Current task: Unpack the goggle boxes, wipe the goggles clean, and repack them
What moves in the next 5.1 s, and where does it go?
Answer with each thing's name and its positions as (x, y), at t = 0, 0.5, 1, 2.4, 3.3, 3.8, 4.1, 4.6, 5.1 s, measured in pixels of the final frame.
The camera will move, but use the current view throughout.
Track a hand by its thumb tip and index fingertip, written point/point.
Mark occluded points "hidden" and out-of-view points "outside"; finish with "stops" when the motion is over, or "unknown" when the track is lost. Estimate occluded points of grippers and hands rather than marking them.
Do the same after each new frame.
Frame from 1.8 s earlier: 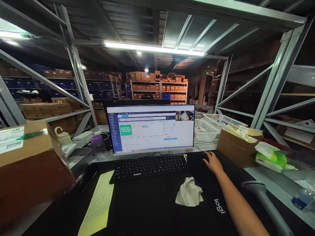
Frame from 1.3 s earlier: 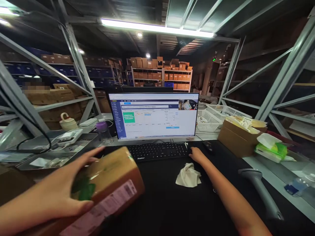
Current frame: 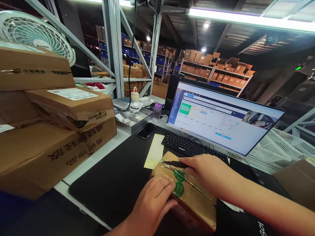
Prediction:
small cardboard shipping box with green tape: (185, 191) (183, 188) (184, 185) (184, 195) (181, 185) (174, 179) (175, 180) (175, 181) hidden
black-handled knife: (178, 164) (197, 179) hidden (206, 162) (250, 194) outside (196, 223) (192, 225) (257, 195)
silver box sleeve with goggle graphic: hidden hidden hidden (188, 190) (189, 181) (178, 174) stops
left hand: (175, 200)/(176, 186) (172, 197)/(174, 190) (182, 205)/(188, 175) (182, 208)/(183, 202) (187, 163)/(187, 155) (171, 166)/(162, 147) (172, 165)/(163, 144) (171, 162)/(164, 146) unknown
right hand: (187, 169)/(179, 164) (216, 197)/(203, 189) unknown

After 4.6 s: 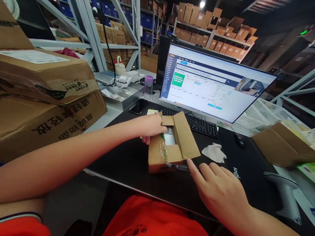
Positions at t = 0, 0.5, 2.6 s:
small cardboard shipping box with green tape: (169, 144) hidden (173, 149)
black-handled knife: (182, 167) (234, 148) (236, 131)
silver box sleeve with goggle graphic: (169, 137) (169, 137) (179, 147)
right hand: (205, 171)/(191, 158) (232, 146)/(229, 145) (181, 185)/(186, 146)

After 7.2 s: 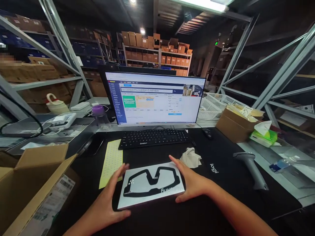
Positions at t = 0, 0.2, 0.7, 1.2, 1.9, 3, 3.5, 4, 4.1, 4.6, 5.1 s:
white wiping cloth: (190, 158) (187, 159) (177, 136) stops
silver box sleeve with goggle graphic: (150, 184) (150, 186) (142, 176) (145, 182) (153, 177) (152, 177) (130, 180) (111, 189) (106, 192) (125, 159) (114, 154)
silver and red inner box tray: hidden hidden hidden hidden hidden (192, 165) (186, 168) (182, 171) (178, 173) (178, 173) (174, 163)
left hand: (130, 202)/(123, 166) (129, 204)/(126, 171) (127, 196)/(118, 170) (131, 199)/(119, 171) (131, 197)/(124, 168) (126, 203)/(123, 168) (103, 202)/(104, 165) unknown
right hand: (180, 204)/(171, 156) (185, 169)/(179, 150) (177, 141)/(175, 140) (173, 162)/(177, 171) (180, 163)/(187, 170) (197, 162)/(200, 169) (196, 168)/(198, 173) (195, 167)/(199, 173) (195, 167)/(199, 173) (194, 185)/(186, 153) (187, 172)/(187, 148)

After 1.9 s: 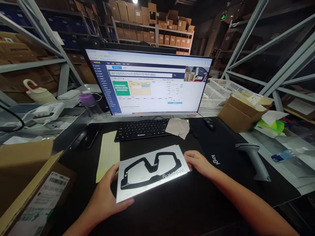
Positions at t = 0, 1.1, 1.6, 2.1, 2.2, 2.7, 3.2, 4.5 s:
silver box sleeve with goggle graphic: (153, 172) (152, 172) (127, 177) (104, 191) (97, 196) (118, 157) (106, 152) (84, 164)
silver and red inner box tray: hidden (195, 156) (187, 160) (181, 162) (177, 163) (178, 161) (176, 152) (171, 213)
left hand: (130, 193)/(121, 164) (124, 201)/(119, 165) (94, 208)/(95, 163) unknown
right hand: (181, 157)/(189, 165) (200, 156)/(202, 162) (198, 162)/(199, 166) (197, 160)/(200, 166) (197, 160)/(201, 165) (196, 179)/(188, 146) (188, 166)/(189, 141) (195, 221)/(187, 207)

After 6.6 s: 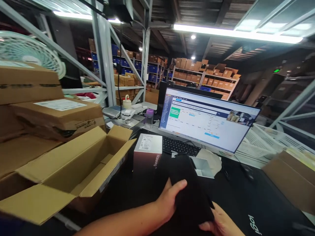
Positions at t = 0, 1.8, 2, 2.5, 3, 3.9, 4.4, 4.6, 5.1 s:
black zippered goggle case: (190, 191) (195, 171) (190, 169) (178, 199) (182, 204) (185, 204) (187, 202) (187, 202) hidden
grey drawstring goggle pouch: hidden (190, 155) (191, 162) (177, 197) (202, 178) (213, 174) (208, 179) (207, 186) (196, 162)
left hand: (186, 181)/(185, 174) (185, 144)/(192, 149) (183, 150)/(186, 150) (182, 220)/(180, 204) (176, 218)/(174, 218) outside/(179, 224) (179, 235)/(192, 231) (194, 209)/(209, 193) (200, 169)/(190, 155)
right hand: (203, 228)/(190, 208) (200, 219)/(197, 216) (214, 207)/(201, 203) (187, 214)/(186, 195) (211, 168)/(208, 176) (224, 171)/(224, 176) (218, 173)/(217, 179) (211, 178)/(209, 184) (221, 179)/(232, 157)

